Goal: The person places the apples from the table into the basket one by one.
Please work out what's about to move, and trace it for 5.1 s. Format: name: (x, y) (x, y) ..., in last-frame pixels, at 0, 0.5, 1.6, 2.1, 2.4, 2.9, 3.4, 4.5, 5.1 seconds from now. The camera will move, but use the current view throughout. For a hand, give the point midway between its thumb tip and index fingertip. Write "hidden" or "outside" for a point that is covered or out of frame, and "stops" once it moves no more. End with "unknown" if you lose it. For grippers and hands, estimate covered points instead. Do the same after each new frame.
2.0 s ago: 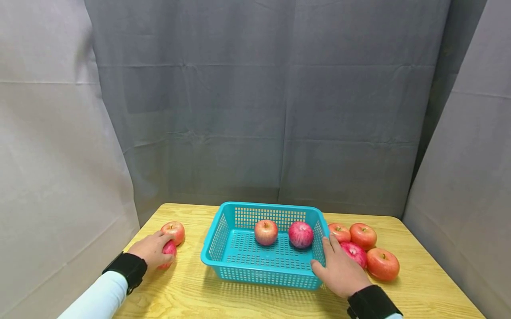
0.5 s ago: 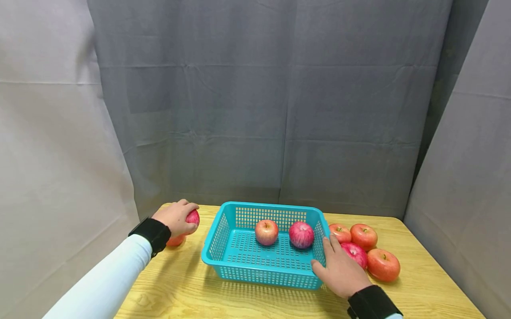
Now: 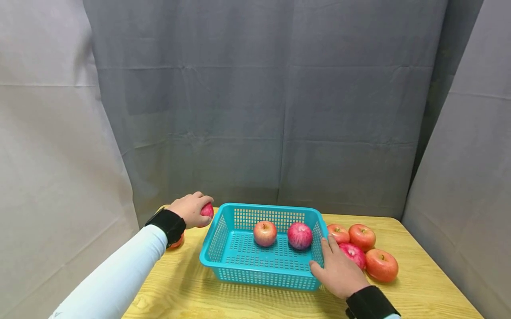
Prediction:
dark red apple: (203, 213) (220, 212) (236, 217) (238, 220) (238, 223) (238, 227) stops
left hand: (219, 209) (237, 210) (252, 213) (254, 217) (253, 220) (254, 222) (254, 223) (253, 220) (252, 217)

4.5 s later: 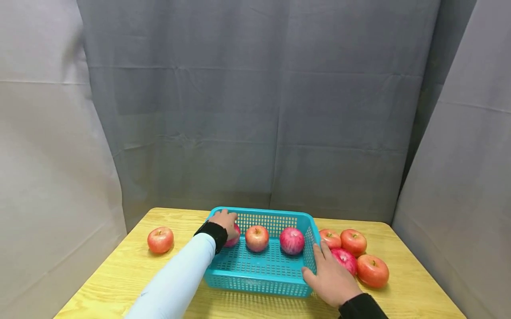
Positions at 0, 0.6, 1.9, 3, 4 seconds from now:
left hand: (244, 224) (244, 221) (201, 219) (179, 228) (178, 232)

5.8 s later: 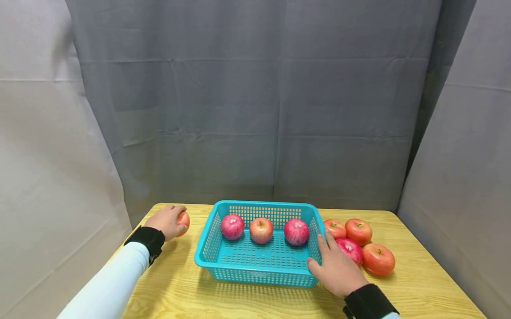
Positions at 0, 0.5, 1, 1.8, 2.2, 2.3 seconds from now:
orange-red apple: (178, 222) (189, 214) (204, 213) (229, 220) (238, 223) (240, 224)
left hand: (195, 216) (205, 210) (219, 210) (245, 219) (254, 221) (255, 222)

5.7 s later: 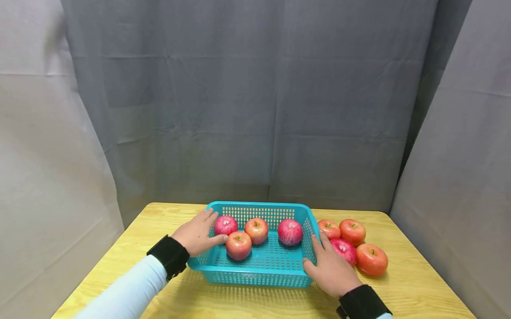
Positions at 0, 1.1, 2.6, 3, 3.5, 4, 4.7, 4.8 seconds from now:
dark red apple: (343, 253) (343, 253) (340, 255) (340, 256) (340, 252) (342, 233) (320, 220) (315, 220)

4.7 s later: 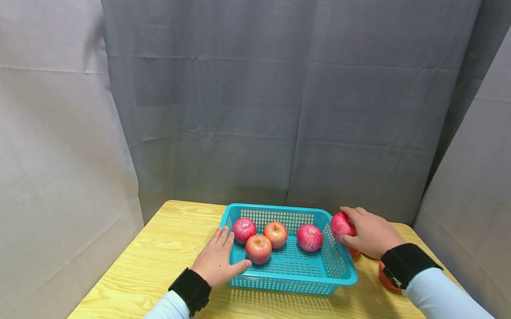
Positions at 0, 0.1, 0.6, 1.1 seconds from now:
dark red apple: (345, 228) (340, 227) (312, 227) (299, 242)
right hand: (345, 225) (340, 224) (314, 223) (299, 237)

